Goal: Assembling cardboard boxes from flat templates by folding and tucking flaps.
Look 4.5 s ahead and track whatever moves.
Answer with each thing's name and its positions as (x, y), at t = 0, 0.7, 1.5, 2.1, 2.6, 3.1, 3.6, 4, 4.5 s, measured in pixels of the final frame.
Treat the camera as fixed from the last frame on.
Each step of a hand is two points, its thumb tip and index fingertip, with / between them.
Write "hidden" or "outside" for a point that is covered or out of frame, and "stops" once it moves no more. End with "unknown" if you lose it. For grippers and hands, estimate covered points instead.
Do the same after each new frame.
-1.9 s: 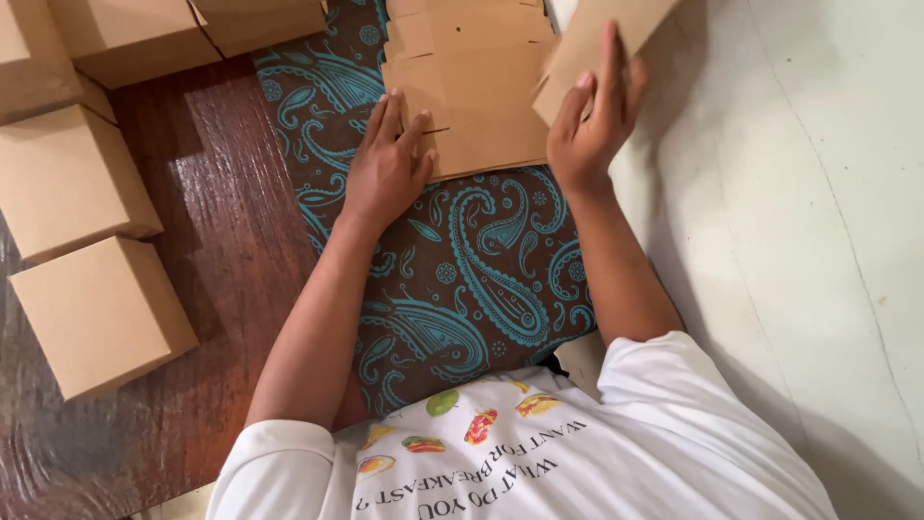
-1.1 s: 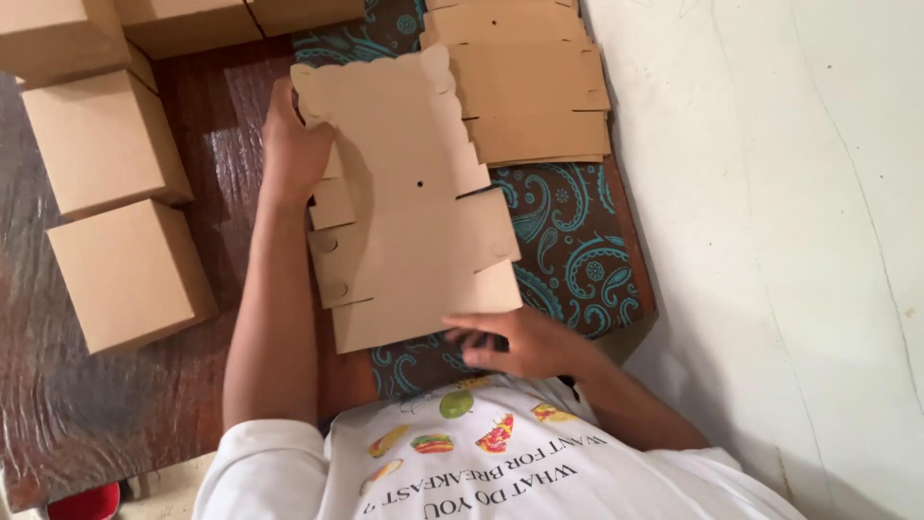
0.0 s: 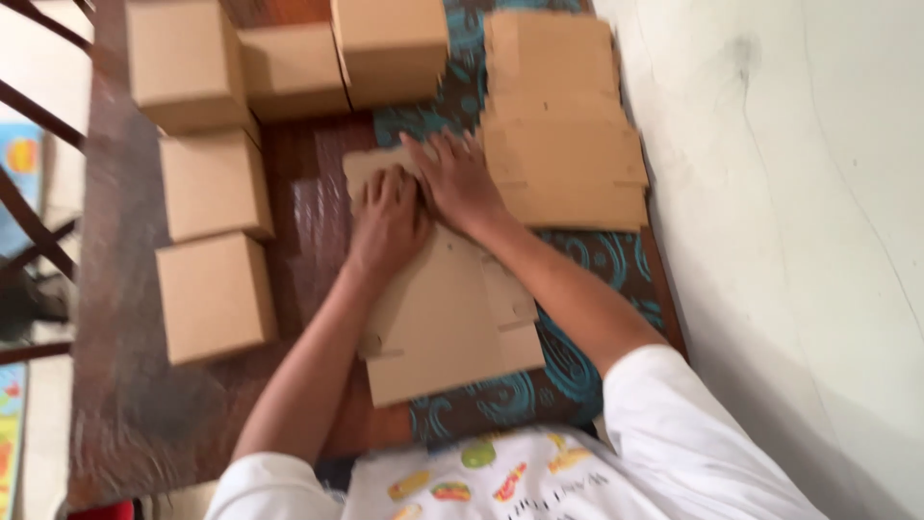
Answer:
left hand: (424, 213)/(413, 180) (421, 216)/(407, 158) (420, 223)/(404, 178) (423, 222)/(367, 175) (422, 223)/(366, 179) (401, 218)/(364, 183) (399, 218)/(368, 186) (399, 219)/(385, 184) (471, 296)/(463, 237)
right hand: (418, 172)/(406, 139) (428, 166)/(423, 170) (425, 190)/(414, 178) (439, 195)/(436, 183) (471, 172)/(473, 174) (472, 174)/(475, 168) (475, 175)/(472, 172) (463, 187)/(456, 173) (470, 174)/(460, 170)

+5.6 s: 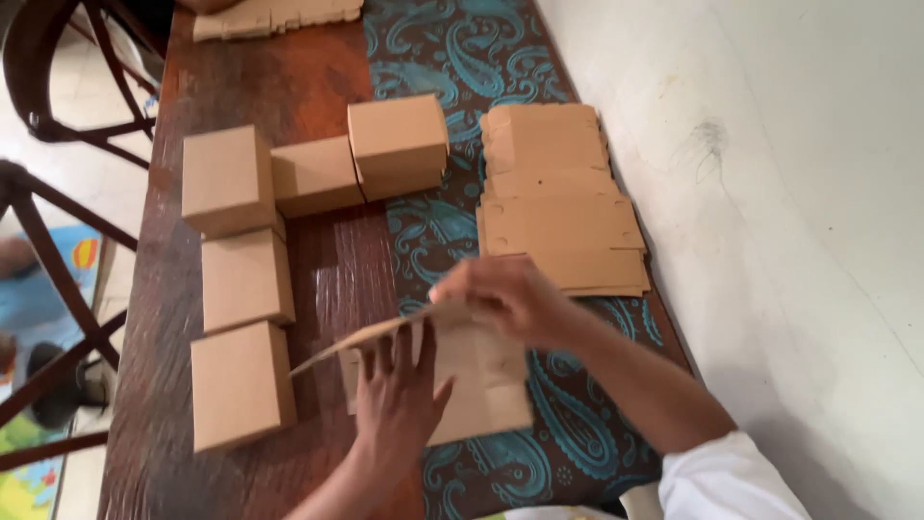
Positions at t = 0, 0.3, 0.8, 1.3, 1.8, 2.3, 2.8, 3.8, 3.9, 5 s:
scalloped cardboard box template: (437, 358) (449, 301) (444, 303) (440, 314) (443, 323) (445, 321) (450, 318) (438, 276) (439, 276) (444, 323)
left hand: (452, 379)/(425, 318) (462, 330)/(436, 290) (444, 339)/(422, 329) (424, 334)/(412, 347) (441, 318)/(423, 266) (432, 306)/(408, 257) (432, 370)/(427, 278) (407, 262)/(403, 248) (433, 295)/(428, 275) (421, 385)/(419, 380)
right hand: (460, 291)/(438, 299) (469, 228)/(442, 227) (487, 285)/(481, 283) (496, 318)/(482, 313) (442, 290)/(432, 267) (461, 277)/(450, 251) (488, 271)/(478, 238) (558, 205)/(546, 185) (552, 208)/(547, 186) (480, 366)/(488, 358)

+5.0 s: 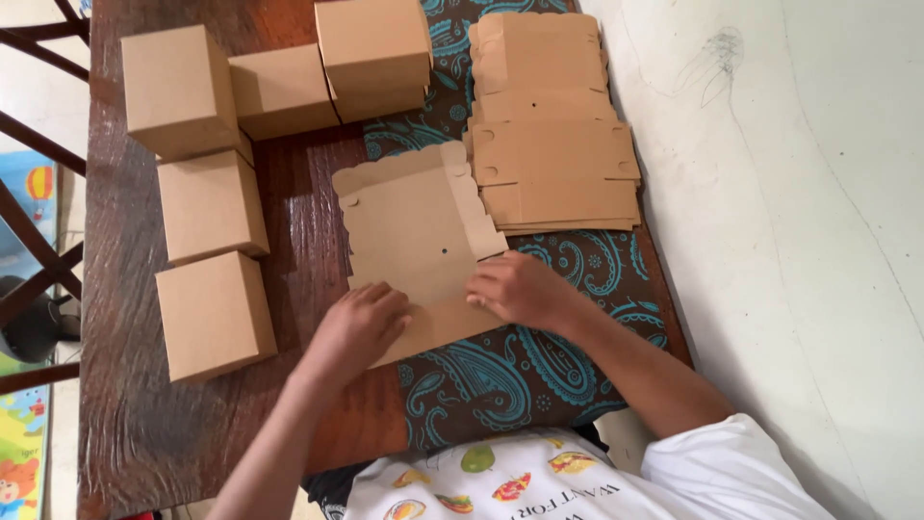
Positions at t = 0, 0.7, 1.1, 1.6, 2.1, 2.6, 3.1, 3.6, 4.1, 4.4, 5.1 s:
scalloped cardboard box template: (427, 257) (427, 251) (430, 253) (422, 255) (426, 282) (423, 280) (430, 278) (438, 277) (446, 273) (446, 274) (439, 283)
left hand: (404, 319)/(402, 314) (436, 344)/(423, 308) (402, 358)/(409, 317) (383, 377)/(362, 297) (346, 321)/(341, 327) (391, 303)/(384, 265) (428, 341)/(410, 277) (402, 354)/(396, 253) (423, 331)/(433, 221) (425, 335)/(430, 224) (420, 302)/(423, 221)
right hand: (465, 301)/(473, 293) (447, 343)/(450, 298) (501, 326)/(482, 294) (516, 319)/(511, 317) (522, 258)/(525, 256) (458, 294)/(452, 275) (443, 334)/(427, 284) (494, 318)/(476, 244) (489, 322)/(477, 235) (481, 312)/(484, 219) (532, 225)/(562, 183)

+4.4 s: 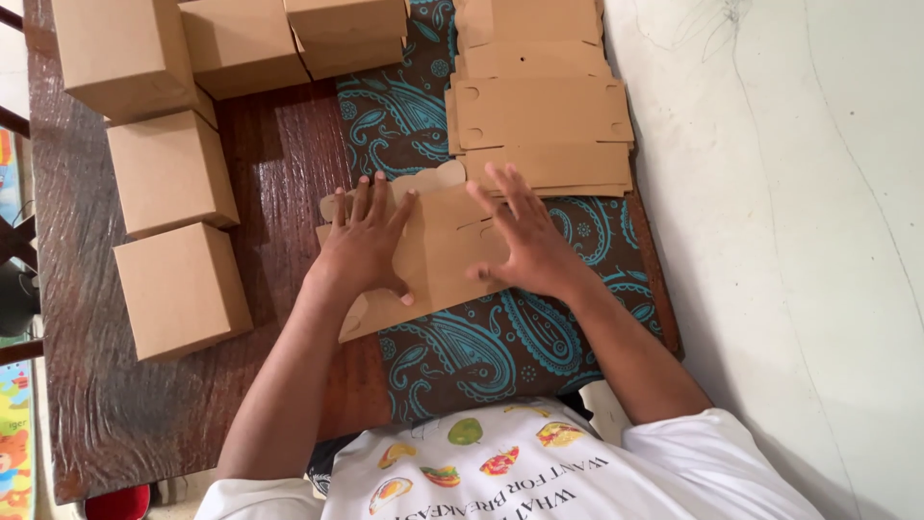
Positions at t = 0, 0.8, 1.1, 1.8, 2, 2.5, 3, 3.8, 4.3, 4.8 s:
scalloped cardboard box template: (427, 248) (422, 257) (398, 212) (408, 264) (413, 259) (411, 251) (412, 256) (412, 259) (409, 258) (406, 254)
left hand: (409, 310)/(411, 195) (402, 276)/(403, 192) (404, 236)/(404, 247) (408, 235)/(392, 190) (430, 230)/(409, 174) (342, 180)/(300, 135) (351, 177)/(328, 142) (385, 199)/(351, 153) (360, 225)/(308, 173) (339, 234)/(326, 210)
right hand: (465, 288)/(468, 190) (518, 196)/(550, 150) (551, 179)/(584, 143) (483, 204)/(484, 176) (448, 180)/(446, 152) (427, 147)/(438, 96) (427, 150)/(410, 106) (392, 184)/(392, 136) (439, 195)/(453, 144) (432, 198)/(452, 148)

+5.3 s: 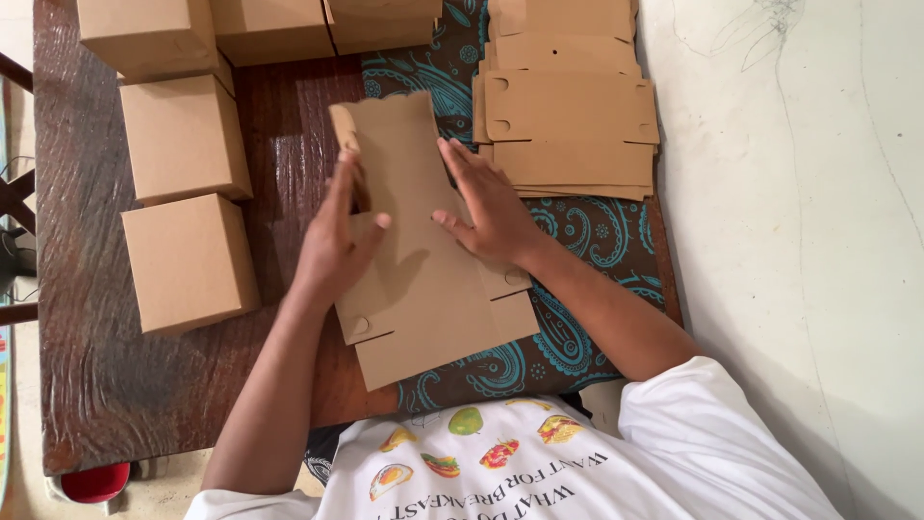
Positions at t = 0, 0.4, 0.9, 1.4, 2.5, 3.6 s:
scalloped cardboard box template: (422, 243) (425, 247) (424, 251) (430, 265) (424, 266) (415, 249)
left hand: (392, 218)/(348, 153) (411, 244)/(393, 189) (375, 303)/(330, 257) (409, 318)/(410, 256) (371, 382)/(350, 339) (478, 374)/(447, 310)
right hand: (434, 213)/(439, 145) (431, 223)/(428, 168) (493, 236)/(506, 191) (492, 262)/(468, 214) (512, 326)/(517, 271) outside

